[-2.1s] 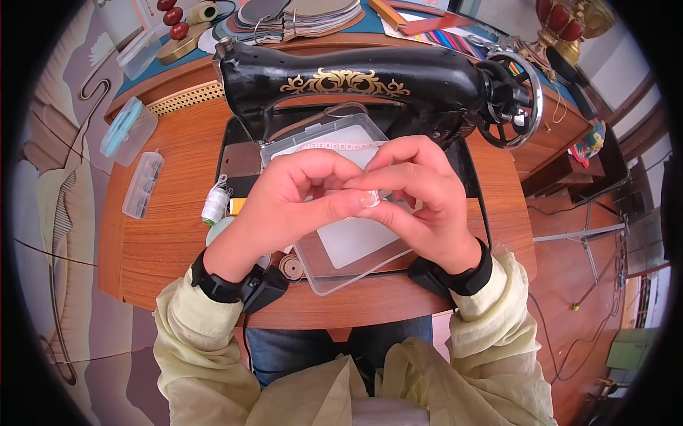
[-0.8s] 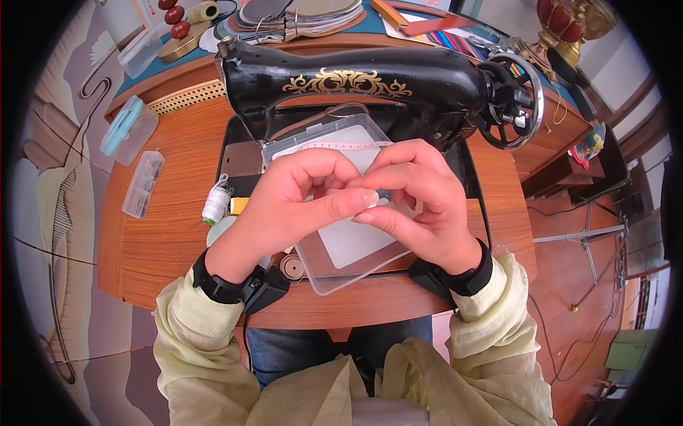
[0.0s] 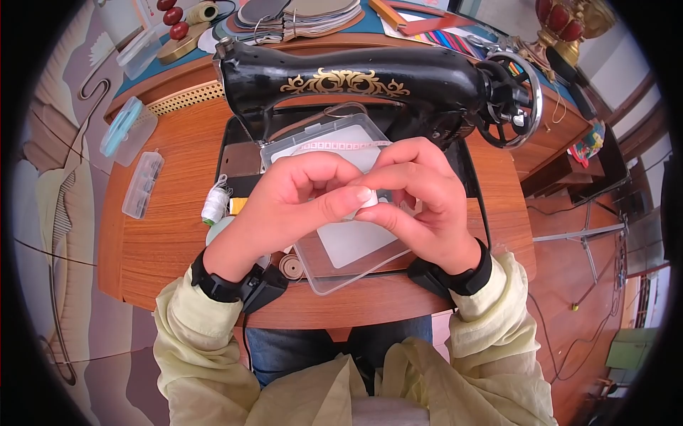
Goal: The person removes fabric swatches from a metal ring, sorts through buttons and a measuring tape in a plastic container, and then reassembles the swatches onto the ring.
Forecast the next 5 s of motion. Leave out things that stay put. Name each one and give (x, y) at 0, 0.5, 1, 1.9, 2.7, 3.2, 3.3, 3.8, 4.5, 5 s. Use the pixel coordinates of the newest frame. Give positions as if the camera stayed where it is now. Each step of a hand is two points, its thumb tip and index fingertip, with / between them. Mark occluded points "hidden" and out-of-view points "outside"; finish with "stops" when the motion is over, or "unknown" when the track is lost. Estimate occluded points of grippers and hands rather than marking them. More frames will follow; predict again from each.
right hand: (361, 218)/(361, 187) (360, 218)/(358, 188) (359, 218)/(359, 185) (359, 221)/(359, 189) (362, 216)/(360, 186) (365, 216)/(360, 188) (366, 211)/(363, 183) (362, 217)/(360, 188) (365, 213)/(364, 186) (368, 204)/(371, 178)

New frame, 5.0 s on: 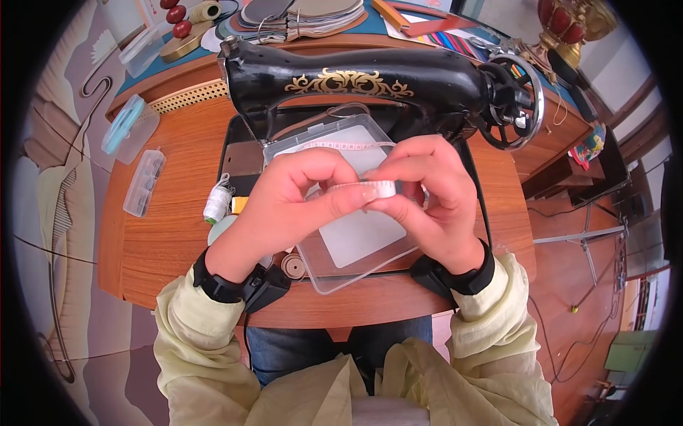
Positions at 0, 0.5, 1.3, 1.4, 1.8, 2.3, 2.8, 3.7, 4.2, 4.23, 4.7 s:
white measuring tape: (381, 190) (381, 190) (378, 197) (377, 200) (372, 200) stops
left hand: (366, 198)/(358, 200) (356, 190)/(354, 186) (366, 197)/(366, 188) (372, 197)/(372, 192) (368, 207)/(360, 198) (368, 210)/(360, 205) (370, 205)/(370, 200) (374, 207)/(373, 204) (368, 208)/(375, 198) stops
right hand: (372, 204)/(376, 178) (374, 204)/(376, 179) (365, 213)/(367, 183) (366, 214)/(367, 185) (364, 218)/(364, 192) stops

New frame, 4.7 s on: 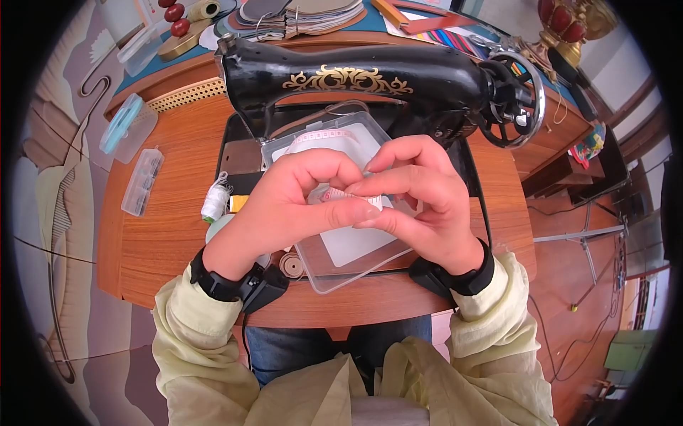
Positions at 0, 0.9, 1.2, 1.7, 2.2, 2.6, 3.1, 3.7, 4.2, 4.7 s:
white measuring tape: (370, 201) (379, 194) (380, 197) (372, 188) (431, 262) (453, 301) (536, 184) (436, 111) (415, 214) (464, 73)
left hand: (363, 206)/(374, 196) (360, 195)/(373, 179) (364, 199)/(374, 191) (371, 197)/(375, 181) (422, 261)/(427, 242) (410, 286)/(393, 263) (118, 226)/(150, 233) (121, 163)/(129, 175) (355, 173)/(375, 160) (457, 47)/(439, 102)
right hand: (364, 219)/(360, 190) (368, 209)/(365, 184) (366, 219)/(363, 188) (377, 207)/(376, 182) (409, 300)/(434, 256) (470, 356)/(493, 323) (653, 204)/(646, 169) (633, 182)/(629, 168) (417, 232)/(421, 197) (457, 97)/(463, 56)

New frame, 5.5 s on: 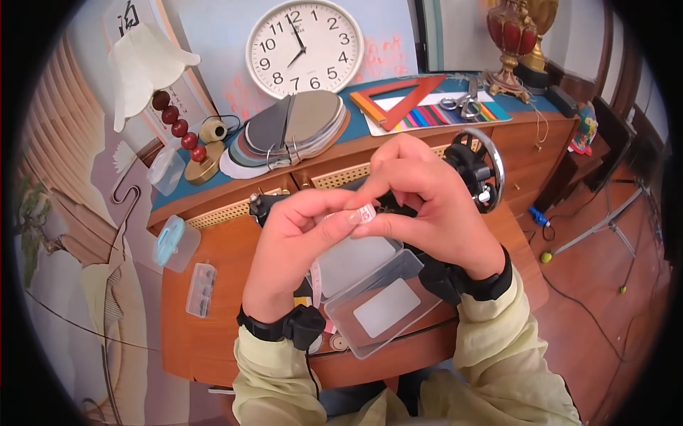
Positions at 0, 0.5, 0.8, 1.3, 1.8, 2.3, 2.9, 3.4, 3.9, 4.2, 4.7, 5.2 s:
white measuring tape: (365, 214) (372, 216) (367, 219) (369, 218) (365, 226) (369, 224) (369, 226) (371, 227) (366, 229) (370, 228) (366, 226) (370, 231)
left hand: (353, 216)/(366, 201) (356, 219)/(368, 208) (358, 219)/(366, 209) (351, 220)/(354, 225) (362, 225)/(368, 213) (361, 228)/(366, 208) (358, 232)/(364, 213) (362, 227)/(367, 212) (358, 235)/(365, 218) (359, 230)/(365, 208) stops
right hand: (361, 232)/(366, 207) (366, 233)/(374, 210) (360, 234)/(364, 211) (368, 233)/(370, 213) (366, 230)/(359, 213) (367, 234)/(362, 212) (362, 238)/(361, 220) (360, 242)/(360, 219) (365, 246)/(364, 222) (362, 242)/(359, 218) (364, 238)/(358, 215) (363, 244)/(361, 220)

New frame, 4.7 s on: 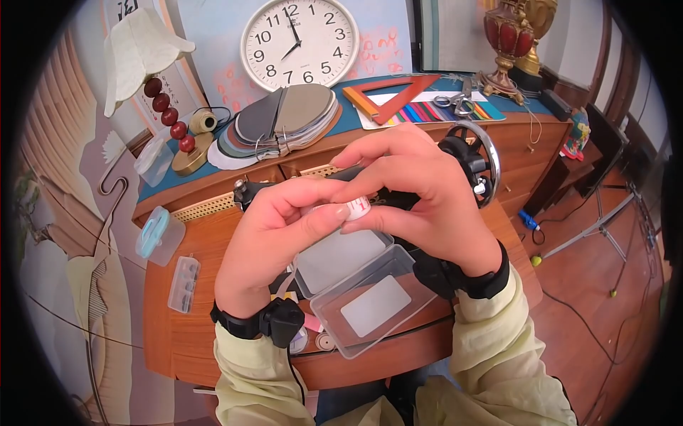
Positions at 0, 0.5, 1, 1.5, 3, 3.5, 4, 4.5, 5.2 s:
left hand: (351, 214)/(356, 195) (352, 216)/(359, 193) (345, 220)/(353, 196) (347, 222)/(355, 198) (348, 225)/(351, 202) (346, 221)/(355, 197) (351, 226)/(354, 199) (344, 223)/(351, 200) (344, 226)/(350, 198)
right hand: (354, 223)/(349, 196) (354, 228)/(352, 201) (357, 239)/(350, 206) (357, 230)/(351, 205) (360, 228)/(350, 209) (357, 225)/(348, 202) (355, 230)/(347, 208) (356, 237)/(349, 209) (355, 242)/(350, 215)

